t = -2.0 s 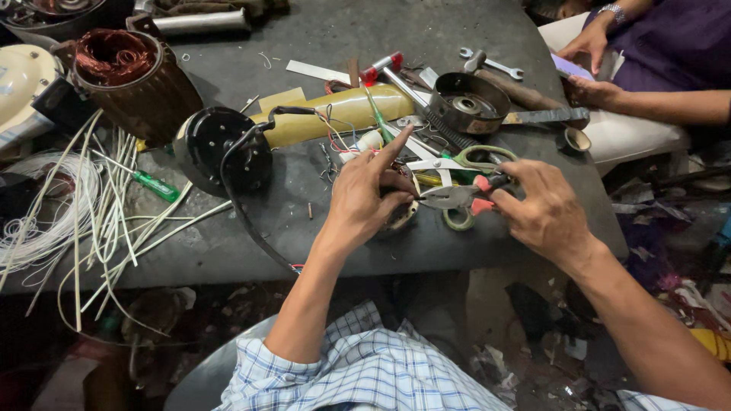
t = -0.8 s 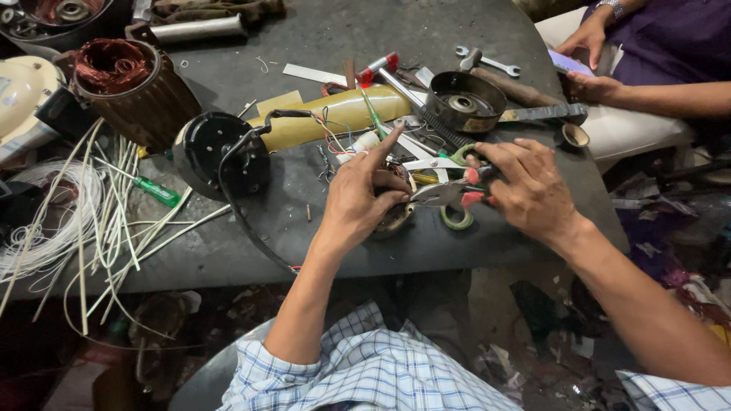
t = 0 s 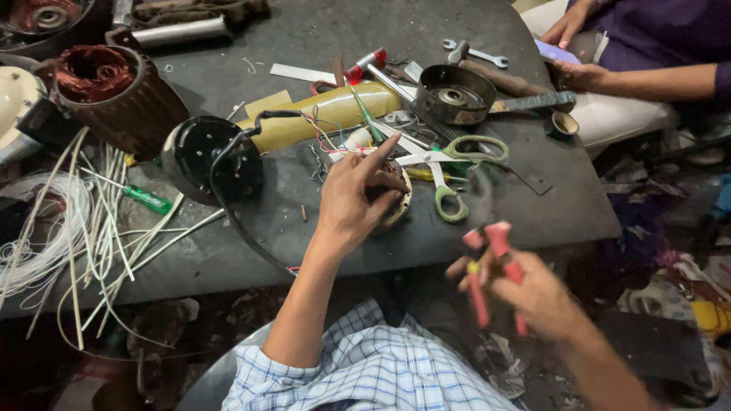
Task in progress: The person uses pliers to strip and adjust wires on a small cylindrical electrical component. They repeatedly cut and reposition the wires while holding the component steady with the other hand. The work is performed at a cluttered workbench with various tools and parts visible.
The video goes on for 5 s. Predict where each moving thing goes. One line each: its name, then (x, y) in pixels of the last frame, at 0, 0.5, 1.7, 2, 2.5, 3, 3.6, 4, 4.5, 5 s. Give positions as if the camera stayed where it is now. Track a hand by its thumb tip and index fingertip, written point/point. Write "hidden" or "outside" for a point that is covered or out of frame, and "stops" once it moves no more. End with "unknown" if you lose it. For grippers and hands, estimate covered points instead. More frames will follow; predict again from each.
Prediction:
red-handled pliers: (489, 242) (414, 261) (457, 268) (496, 216) (438, 143) (481, 150) (498, 144) (474, 141) (473, 149) (474, 156)
left hand: (397, 197)/(397, 132) (399, 205)/(399, 139) (414, 191)/(431, 131) (409, 195)/(426, 129) (404, 199)/(415, 126) (412, 194)/(414, 119) (407, 190)/(408, 110) (403, 191)/(398, 108) stops
right hand: (487, 284)/(478, 270) (427, 315)/(406, 286) (443, 324)/(437, 307) (462, 251)/(468, 223) (424, 181)/(433, 169) (471, 190)/(469, 162) (512, 151)/(502, 137) (495, 147)/(482, 138) (494, 156)/(492, 145) (498, 163)/(486, 151)

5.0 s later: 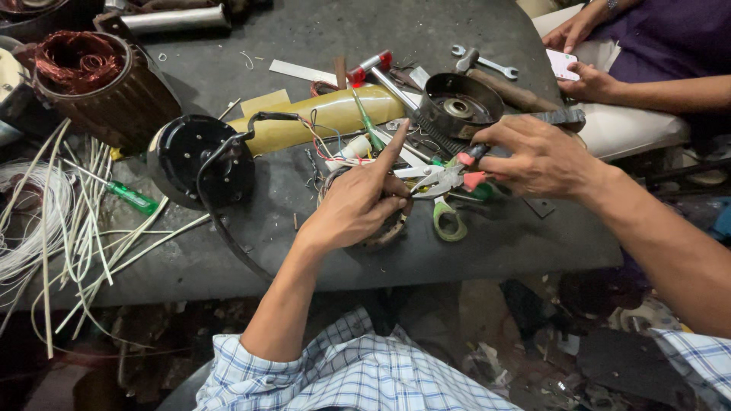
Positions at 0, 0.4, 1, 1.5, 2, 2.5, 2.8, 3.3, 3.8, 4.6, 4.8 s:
red-handled pliers: (472, 169) (472, 170) (473, 167) (468, 168) (466, 168) (474, 165) (476, 165) (465, 162) (460, 185) stops
right hand: (496, 178)/(484, 166) (496, 184)/(484, 170) (495, 177)/(483, 165) (494, 178)/(482, 164) (484, 180)/(489, 165) (493, 174)/(494, 164) (498, 174)/(499, 166) (480, 193)/(489, 163) (421, 210)/(424, 195) (422, 218)/(418, 204) (420, 215)/(427, 204)

